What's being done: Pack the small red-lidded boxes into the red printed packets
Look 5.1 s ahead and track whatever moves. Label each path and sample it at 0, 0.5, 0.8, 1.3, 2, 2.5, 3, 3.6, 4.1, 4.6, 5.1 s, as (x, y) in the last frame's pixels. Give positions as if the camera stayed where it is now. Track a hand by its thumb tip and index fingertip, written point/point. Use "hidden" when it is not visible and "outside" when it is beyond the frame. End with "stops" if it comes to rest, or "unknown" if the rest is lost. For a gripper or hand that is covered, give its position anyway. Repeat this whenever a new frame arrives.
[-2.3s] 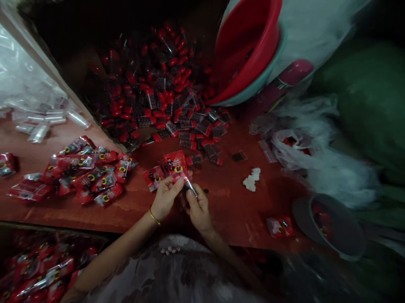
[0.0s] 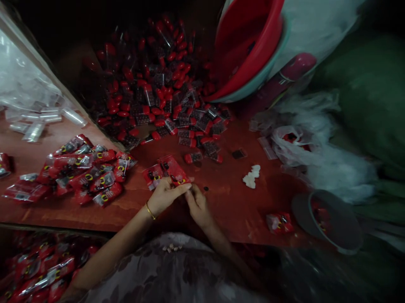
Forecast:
red printed packet: (178, 175) (187, 184) (190, 185) (192, 191) (196, 198) (158, 203) hidden hidden hidden hidden hidden
left hand: (193, 185)/(195, 183) (195, 192)/(197, 187) (196, 193)/(197, 188) (194, 195)/(196, 187) (188, 196)/(193, 190) (159, 198)/(165, 185) (118, 184)/(117, 171) (251, 185)/(255, 179) (231, 171)/(229, 169) (178, 147)/(177, 145) (171, 168)/(171, 159)
right hand: (187, 191)/(183, 187) (197, 188)/(193, 187) (199, 189)/(194, 190) (197, 194)/(193, 192) (194, 198)/(192, 194) (198, 187)/(195, 190) (250, 182)/(250, 177) (254, 202)/(249, 197) (249, 201)/(243, 198) (241, 196)/(237, 191) (191, 168)/(190, 156)

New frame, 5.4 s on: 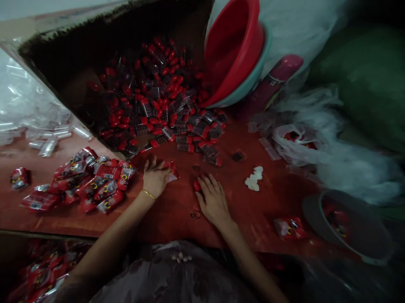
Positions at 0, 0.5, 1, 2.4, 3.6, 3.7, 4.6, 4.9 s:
red printed packet: (171, 171) (178, 170) (178, 173) (184, 177) (175, 177) stops
small red-lidded box: (198, 185) (209, 186) (209, 186) (202, 199) (189, 196) (192, 189) hidden hidden
left hand: (170, 173)/(171, 169) (173, 172)/(178, 165) (180, 178)/(180, 178) (184, 175)/(180, 178) (195, 182)/(195, 182) (196, 184)/(197, 182) (191, 185)/(194, 181) (190, 180)/(193, 180)
right hand: (198, 191)/(196, 178) (177, 177)/(178, 170) (185, 176)/(180, 182) (210, 200)/(203, 198) (194, 189)/(188, 188) (197, 188)/(189, 187) (195, 188)/(189, 186) (194, 190)/(189, 187)

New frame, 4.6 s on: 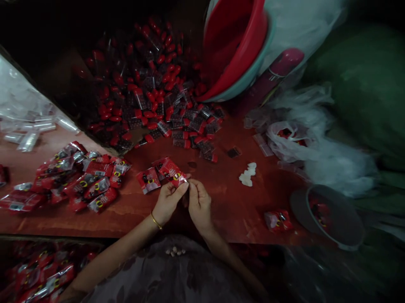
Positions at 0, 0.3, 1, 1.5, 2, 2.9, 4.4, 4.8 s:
red printed packet: (174, 173) (172, 174) (191, 177) (197, 182) (196, 186) (195, 184) (168, 191) hidden
left hand: (187, 183)/(191, 178) (187, 178)/(190, 177) (193, 186)/(193, 183) (196, 189)/(197, 181) (194, 191)/(197, 185) (193, 191)/(196, 185) (173, 201)/(175, 199) (90, 161)/(59, 148)
right hand: (191, 185)/(185, 183) (190, 188)/(185, 184) (202, 185)/(198, 182) (204, 187)/(200, 187) (202, 190)/(199, 189) (204, 190)/(200, 191) (203, 191)/(199, 187) (202, 160)/(203, 150)

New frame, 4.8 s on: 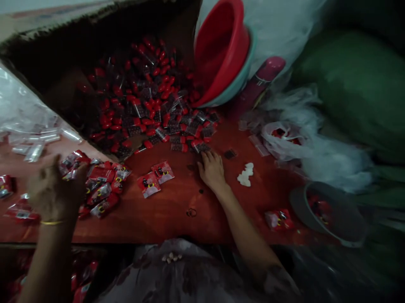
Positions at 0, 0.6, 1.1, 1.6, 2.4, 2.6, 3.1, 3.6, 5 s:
red printed packet: (163, 172) (163, 172) (176, 165) (180, 173) (177, 172) (181, 174) (185, 181) (183, 178) (176, 185)
small red-lidded box: (202, 149) (208, 173) (209, 178) (209, 178) (203, 181) (202, 194) (197, 196) (197, 191) (194, 169)
left hand: (94, 167)/(65, 156) (165, 175)/(169, 171) (174, 175)/(174, 163) (183, 179)/(180, 179) (178, 170)/(176, 172) (181, 173)/(178, 175) (185, 180)/(181, 179) (188, 184)/(181, 180) (178, 183)/(176, 182)
right hand: (200, 163)/(201, 154) (195, 190)/(192, 184) (180, 173)/(176, 179) (185, 177)/(185, 189) (203, 184)/(205, 181) (202, 196)/(203, 192) (197, 194)/(197, 192) (195, 191)/(195, 189) (201, 182)/(189, 175)

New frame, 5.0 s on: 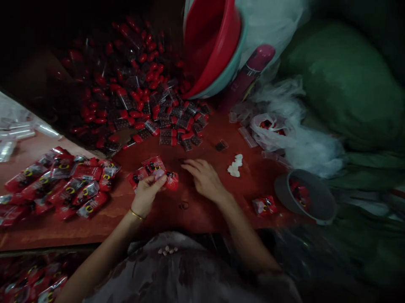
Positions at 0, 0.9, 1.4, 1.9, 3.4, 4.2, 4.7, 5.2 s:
red printed packet: (167, 179) (173, 180) (171, 179) (169, 180) (166, 176) (163, 165) (168, 178) (165, 182)
small red-lidded box: (185, 162) (195, 188) (189, 192) (187, 191) (182, 187) (178, 181) (176, 185) hidden
left hand: (168, 177)/(167, 176) (173, 176)/(172, 178) (170, 178)/(170, 177) (170, 179)/(169, 179) (174, 176)/(174, 175) (175, 172)/(176, 173) (178, 186)/(182, 190) unknown
right hand: (192, 175)/(181, 168) (197, 191)/(197, 189) (188, 193)/(189, 192) (187, 195)/(187, 193) (181, 192)/(181, 188) (182, 187)/(182, 177) (176, 191)/(175, 185) (170, 191)/(173, 192)

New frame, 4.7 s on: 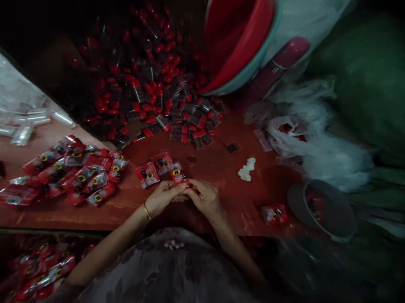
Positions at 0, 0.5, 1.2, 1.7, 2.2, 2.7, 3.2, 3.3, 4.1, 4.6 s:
red printed packet: (178, 175) (175, 179) (119, 212) (102, 203) (103, 197) (105, 193) stops
small red-lidded box: (178, 134) (178, 134) (178, 134) (178, 134) (178, 134) (182, 148) (187, 149) stops
right hand: (185, 189)/(184, 183) (179, 189)/(182, 190) (176, 179)/(178, 184) (174, 183)/(175, 186) (188, 153)/(190, 147) (183, 156)/(181, 143) (171, 177)/(170, 169) (171, 179)/(169, 173) (167, 176)/(162, 174) (181, 172)/(180, 184)

